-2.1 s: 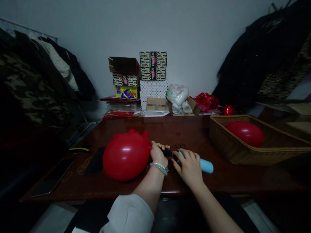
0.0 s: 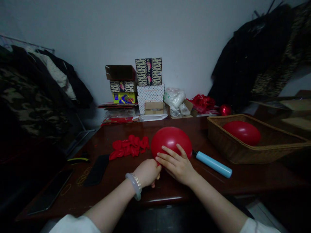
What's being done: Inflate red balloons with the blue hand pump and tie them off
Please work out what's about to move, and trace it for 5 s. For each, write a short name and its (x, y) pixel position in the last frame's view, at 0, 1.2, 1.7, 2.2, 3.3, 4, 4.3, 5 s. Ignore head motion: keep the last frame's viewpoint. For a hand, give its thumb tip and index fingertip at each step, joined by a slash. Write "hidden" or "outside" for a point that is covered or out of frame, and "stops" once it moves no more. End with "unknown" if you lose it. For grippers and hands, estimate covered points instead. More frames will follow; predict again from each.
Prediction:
inflated red balloon: (172, 146) (165, 149) (164, 142) (162, 144) (153, 137) (159, 145) (154, 138) (154, 149)
right hand: (164, 165)/(156, 159) (166, 152)/(167, 137) (175, 151)/(184, 133) (173, 150)/(181, 134) (157, 178)/(157, 179) (151, 152)/(150, 153) (148, 149)/(148, 150) (147, 153)/(143, 149)

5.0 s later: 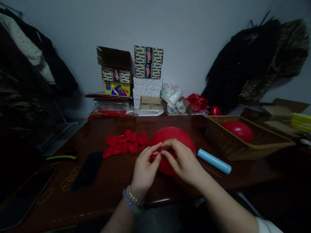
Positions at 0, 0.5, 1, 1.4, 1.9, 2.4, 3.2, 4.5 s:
inflated red balloon: (172, 148) (170, 157) (164, 137) (169, 144) (179, 146) (174, 158) (177, 152) (186, 179)
small rubber band: (163, 152) (164, 154) (163, 159) (164, 159) (157, 151) (164, 152) hidden (172, 153)
left hand: (161, 154)/(161, 145) (159, 153)/(161, 153) (161, 156)/(164, 156) (162, 157)/(166, 156) (160, 156)/(164, 155) (161, 155)/(163, 153) (160, 153)/(165, 151) (165, 150)/(161, 154)
right hand: (165, 152)/(162, 147) (169, 153)/(167, 150) (169, 165)/(161, 169) (166, 165)/(164, 166) (160, 158)/(156, 149) (164, 155)/(163, 152) (163, 149)/(162, 151) (178, 152)/(177, 152)

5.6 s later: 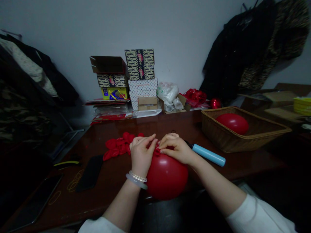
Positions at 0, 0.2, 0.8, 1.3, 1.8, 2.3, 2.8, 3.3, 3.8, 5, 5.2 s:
inflated red balloon: (166, 172) (166, 172) (165, 173) (165, 174) (163, 172) (164, 172) (164, 171) (164, 173) (163, 173) (168, 181) (170, 183)
small rubber band: (157, 144) (157, 143) (156, 144) (155, 144) (159, 144) hidden hidden hidden hidden (162, 149) (164, 149)
left hand: (156, 140)/(156, 135) (154, 140)/(156, 134) (152, 139)/(154, 134) (153, 140)/(154, 133) (157, 144)/(159, 139) (160, 147)/(162, 144) (160, 146)/(160, 147) (161, 148)/(161, 148) (160, 150)/(160, 150) (158, 148)/(160, 146) (159, 148)/(161, 147)
right hand: (160, 152)/(159, 152) (160, 152)/(160, 152) (159, 154)/(158, 153) (159, 155)/(157, 155) (160, 147)/(158, 146) (162, 145)/(162, 145) (162, 143)/(159, 142) (163, 144)/(159, 143) (163, 145)/(162, 145) (165, 147)/(167, 151) (167, 148)/(170, 153)

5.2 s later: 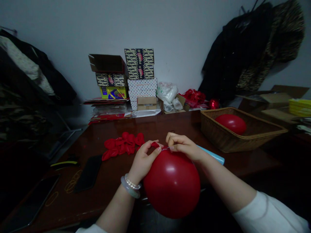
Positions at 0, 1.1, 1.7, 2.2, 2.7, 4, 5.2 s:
inflated red balloon: (172, 183) (165, 165) (166, 166) (165, 165) (165, 165) (166, 169) (171, 163)
small rubber band: (165, 149) (159, 140) hidden hidden hidden hidden hidden
left hand: (160, 148)/(162, 147) (157, 145)/(158, 144) (155, 145)/(156, 142) (155, 147)/(156, 146) (154, 147)/(154, 149) (158, 144)/(158, 145) (146, 140)/(145, 139)
right hand: (169, 147)/(171, 153) (163, 139)/(158, 135) (159, 146)/(156, 146) (159, 147)/(158, 148) (157, 150)/(156, 149) (161, 147)/(160, 146) (182, 140)/(182, 131)

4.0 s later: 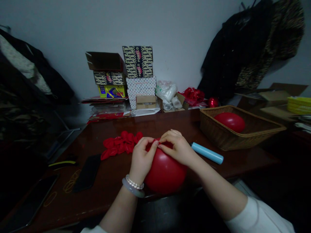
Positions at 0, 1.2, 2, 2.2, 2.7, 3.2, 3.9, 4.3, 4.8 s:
inflated red balloon: (165, 168) (170, 162) (179, 143) (189, 141) (246, 112) (268, 100) (262, 105) (256, 106) (258, 108)
left hand: (157, 143)/(157, 144) (145, 139)/(144, 138) (148, 141)/(147, 136) (161, 142)/(160, 136) (222, 132)/(212, 107) unknown
right hand: (160, 146)/(159, 145) (181, 139)/(181, 129) (198, 165)/(208, 132) (210, 163)/(217, 131) (262, 140)/(308, 103) (278, 124)/outside (271, 125)/(306, 103) (267, 125)/(303, 103) (269, 125)/(309, 103)

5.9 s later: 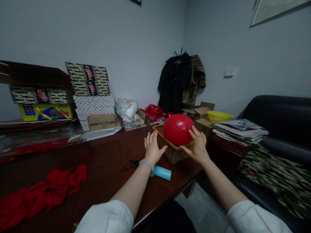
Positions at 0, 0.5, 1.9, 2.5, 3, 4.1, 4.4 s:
inflated red balloon: (179, 129) (179, 131) (170, 135) stops
uninflated red balloon: hidden hidden hidden hidden hidden (82, 207) (81, 198)
left hand: (165, 146)/(157, 131) (161, 148)/(153, 133) (50, 218)/(50, 203) (66, 197)/(63, 194) (64, 196)/(67, 195) (81, 197)/(84, 196) (75, 195)/(84, 201)
right hand: (182, 145)/(190, 130) (180, 144)/(189, 129) (88, 217)/(80, 205) (88, 220)/(81, 210) (89, 218)/(83, 207) (83, 201)/(84, 199) (87, 194)/(88, 196)

